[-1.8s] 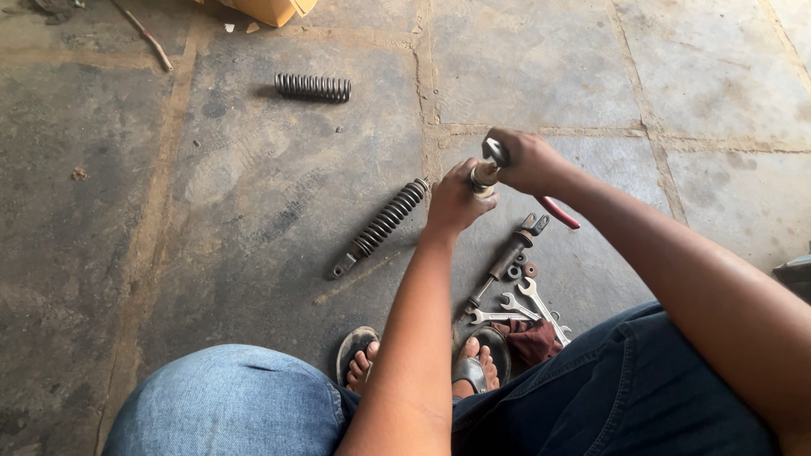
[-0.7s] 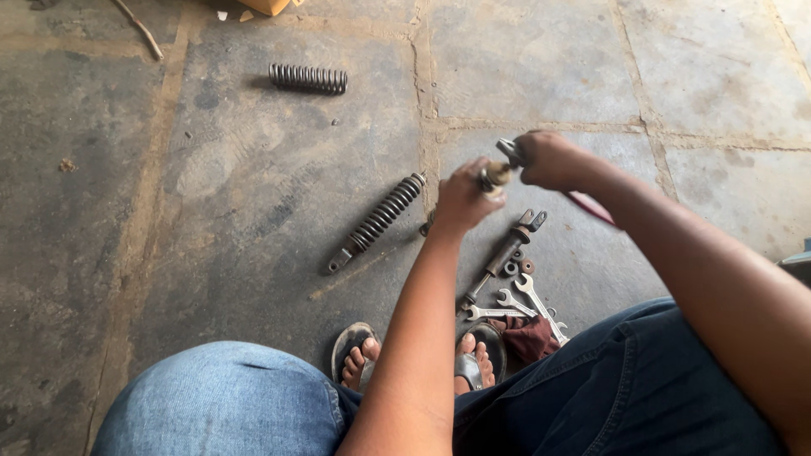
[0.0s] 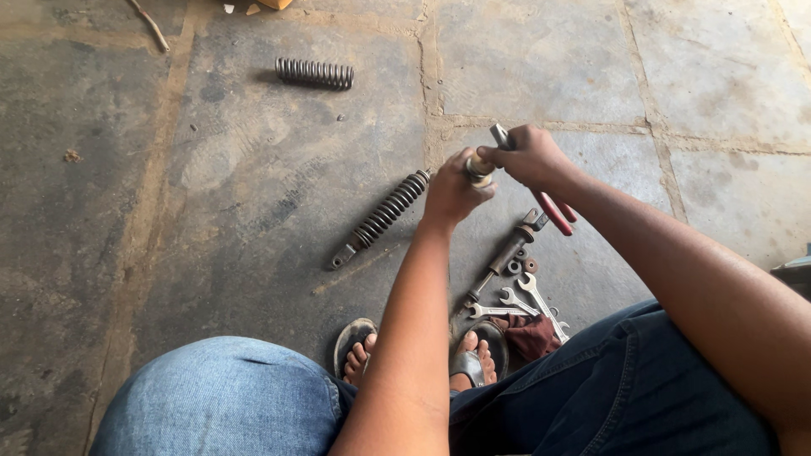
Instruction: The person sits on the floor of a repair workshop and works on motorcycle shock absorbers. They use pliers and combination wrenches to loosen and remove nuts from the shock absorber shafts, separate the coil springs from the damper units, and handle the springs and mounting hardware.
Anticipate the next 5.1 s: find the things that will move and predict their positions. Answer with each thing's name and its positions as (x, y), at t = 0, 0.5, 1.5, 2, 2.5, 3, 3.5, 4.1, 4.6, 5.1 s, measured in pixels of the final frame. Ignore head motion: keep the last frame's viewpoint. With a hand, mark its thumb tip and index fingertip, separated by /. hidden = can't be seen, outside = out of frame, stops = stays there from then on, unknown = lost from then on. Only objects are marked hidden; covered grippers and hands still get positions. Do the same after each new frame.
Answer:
red-handled pliers: (531, 174) (545, 170) (565, 174) (553, 171) (584, 166) (542, 243) (577, 176) (560, 153) (567, 173) (534, 220)
shock absorber with brass-coloured cap: (456, 193) (464, 196) (471, 199) (466, 197) (464, 191) (473, 195) (474, 198) (469, 196) (466, 193) (448, 192)
tan rubber bushing: (480, 163) (498, 164) (511, 170) (501, 167) (493, 160) (514, 163) (515, 169) hidden hidden hidden
left hand: (495, 186)/(478, 161) (505, 187)/(492, 163) (513, 197)/(503, 165) (508, 190)/(495, 163) (505, 185)/(488, 151) (516, 185)/(499, 152) (519, 198)/(501, 163) (517, 197)/(500, 156) (511, 188)/(489, 156) (493, 183)/(466, 154)
right hand: (480, 153)/(504, 164) (496, 156)/(521, 156) (511, 163)/(537, 166) (502, 160)/(526, 167) (532, 168)/(551, 164) (528, 262)/(540, 253) (523, 169)/(527, 163) (523, 163)/(522, 145) (521, 180)/(531, 162) (518, 225)/(523, 217)

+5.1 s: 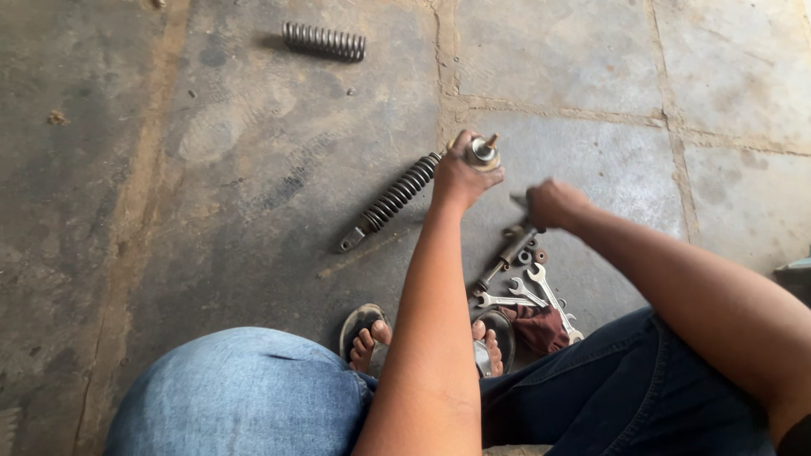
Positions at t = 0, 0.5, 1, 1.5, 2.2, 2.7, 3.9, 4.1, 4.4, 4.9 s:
red-handled pliers: (545, 210) (549, 168) (554, 188) (573, 185) (552, 188) (643, 131) (531, 133) (526, 148) (535, 157) (585, 179)
shock absorber with brass-coloured cap: (461, 177) (483, 192) (485, 197) (494, 197) (482, 200) (486, 197) (464, 185) (471, 190) (479, 189) (467, 178)
left hand: (508, 170)/(483, 138) (529, 205)/(523, 175) (535, 220)/(527, 194) (541, 219)/(538, 185) (531, 218)/(535, 182) (534, 206)/(523, 167) (514, 183)/(496, 161) (527, 186)/(507, 163) (530, 188)/(512, 155) (513, 171)/(488, 140)
right hand: (529, 215)/(534, 207) (514, 183)/(530, 164) (530, 201)/(532, 178) (540, 204)/(533, 175) (531, 199)/(528, 168) (621, 114)/(601, 109) (507, 153)/(535, 139) (499, 170)/(529, 131) (528, 172)/(537, 127) (570, 177)/(568, 171)

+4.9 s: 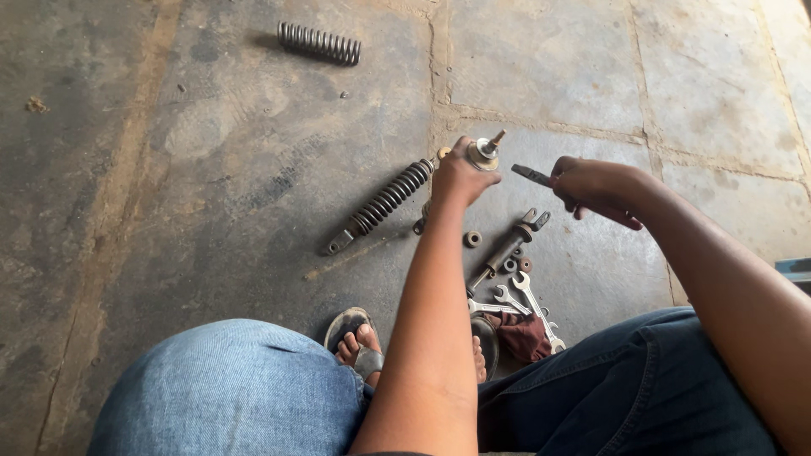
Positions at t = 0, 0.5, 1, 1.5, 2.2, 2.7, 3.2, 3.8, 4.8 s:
red-handled pliers: (570, 191) (547, 139) (529, 145) (521, 150) (561, 139) (586, 134) (637, 112) (639, 115) (618, 179)
shock absorber with brass-coloured cap: (456, 185) (449, 181) (439, 182) (446, 184) (471, 181) (486, 158) (514, 136) (505, 103) (514, 169)
left hand: (502, 180)/(478, 149) (475, 183)/(467, 140) (461, 179)/(454, 139) (473, 178)/(464, 148) (496, 187)/(499, 157) (518, 168)/(527, 122) (544, 149)/(565, 92) (583, 105)/(577, 48) (558, 174)/(582, 138)
right hand: (556, 188)/(555, 183) (561, 159)/(545, 150) (539, 161)/(527, 161) (534, 168)/(515, 157) (567, 142)/(553, 143) (594, 140)/(584, 142) (634, 129)/(628, 122) (636, 132)/(634, 126) (614, 185)/(610, 173)

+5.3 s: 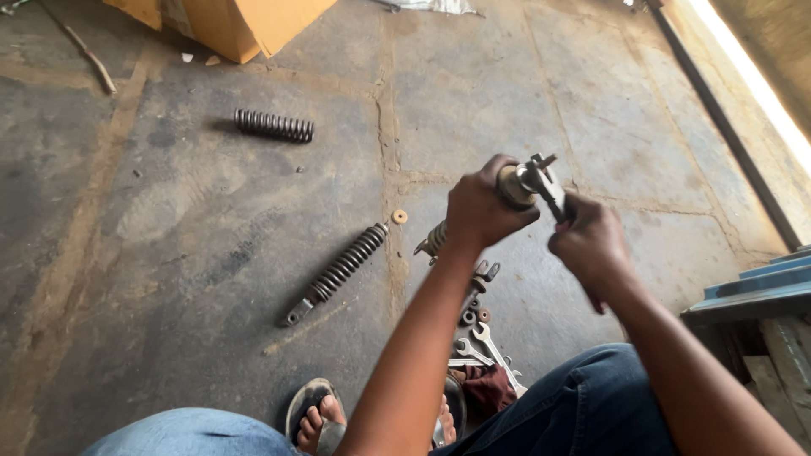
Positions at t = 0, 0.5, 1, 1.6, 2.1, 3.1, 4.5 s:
red-handled pliers: (565, 219) (554, 214) (541, 236) (555, 220) (537, 224) (537, 221) (533, 242)
shock absorber with brass-coloured cap: (471, 215) (461, 225) (450, 234) (469, 247) (447, 225) (456, 227) (451, 234)
left hand: (534, 209)/(519, 172) (503, 235)/(504, 198) (494, 201)/(478, 179) (511, 246)/(514, 215) (501, 215)/(490, 186) (491, 230)/(489, 196) (492, 236)/(488, 212)
right hand: (565, 231)/(557, 223) (552, 228)/(554, 212) (530, 237)/(538, 222) (556, 227)/(539, 218) (537, 235)/(536, 224) (535, 232)/(533, 216) (527, 250)/(532, 244)

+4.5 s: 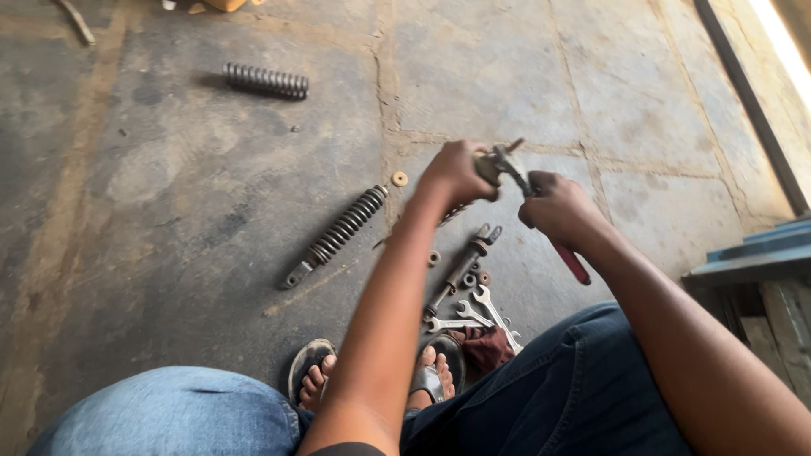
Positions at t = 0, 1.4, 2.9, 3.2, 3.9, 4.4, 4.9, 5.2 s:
red-handled pliers: (537, 204) (520, 202) (551, 198) (561, 191) (500, 207) (477, 200) (505, 200) (514, 186)
shock absorber with brass-coloured cap: (452, 196) (445, 185) (448, 205) (461, 205) (438, 182) (432, 178) (434, 187) (435, 186)
left hand: (495, 198)/(491, 172) (481, 191)/(479, 160) (467, 211)/(488, 174) (490, 214)/(505, 165) (474, 144)/(463, 131) (465, 149)/(454, 129) (475, 171)/(465, 137) (480, 170)/(465, 137)
right hand: (531, 212)/(536, 206) (511, 205)/(512, 195) (551, 216)/(517, 180) (554, 206)/(529, 175) (480, 203)/(507, 200) (455, 219)/(495, 189) (497, 207)/(503, 194) (510, 200)/(511, 181)

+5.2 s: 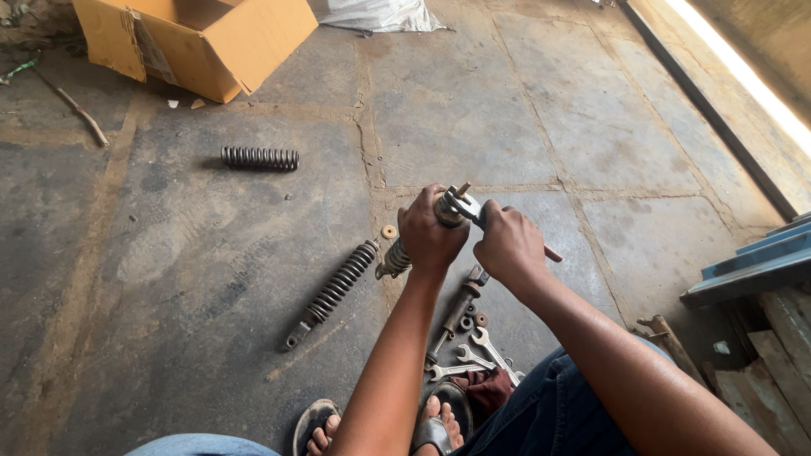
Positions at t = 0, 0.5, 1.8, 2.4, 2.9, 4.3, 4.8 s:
red-handled pliers: (494, 228) (498, 216) (523, 191) (516, 203) (508, 204) (523, 211) (530, 196)
shock absorber with brass-coloured cap: (419, 236) (412, 235) (424, 220) (417, 218) (421, 217) (440, 244) (433, 216)
left hand: (459, 217)/(442, 188) (446, 211)/(431, 185) (470, 213)/(469, 184) (458, 195)/(447, 171) (460, 187)/(449, 166) (458, 253)/(475, 207) (481, 211)/(477, 178)
right hand: (492, 241)/(491, 223) (495, 238)/(495, 215) (525, 190)/(515, 183) (522, 208)/(508, 185) (511, 216)/(501, 195) (519, 214)/(515, 213) (530, 204)/(524, 192)

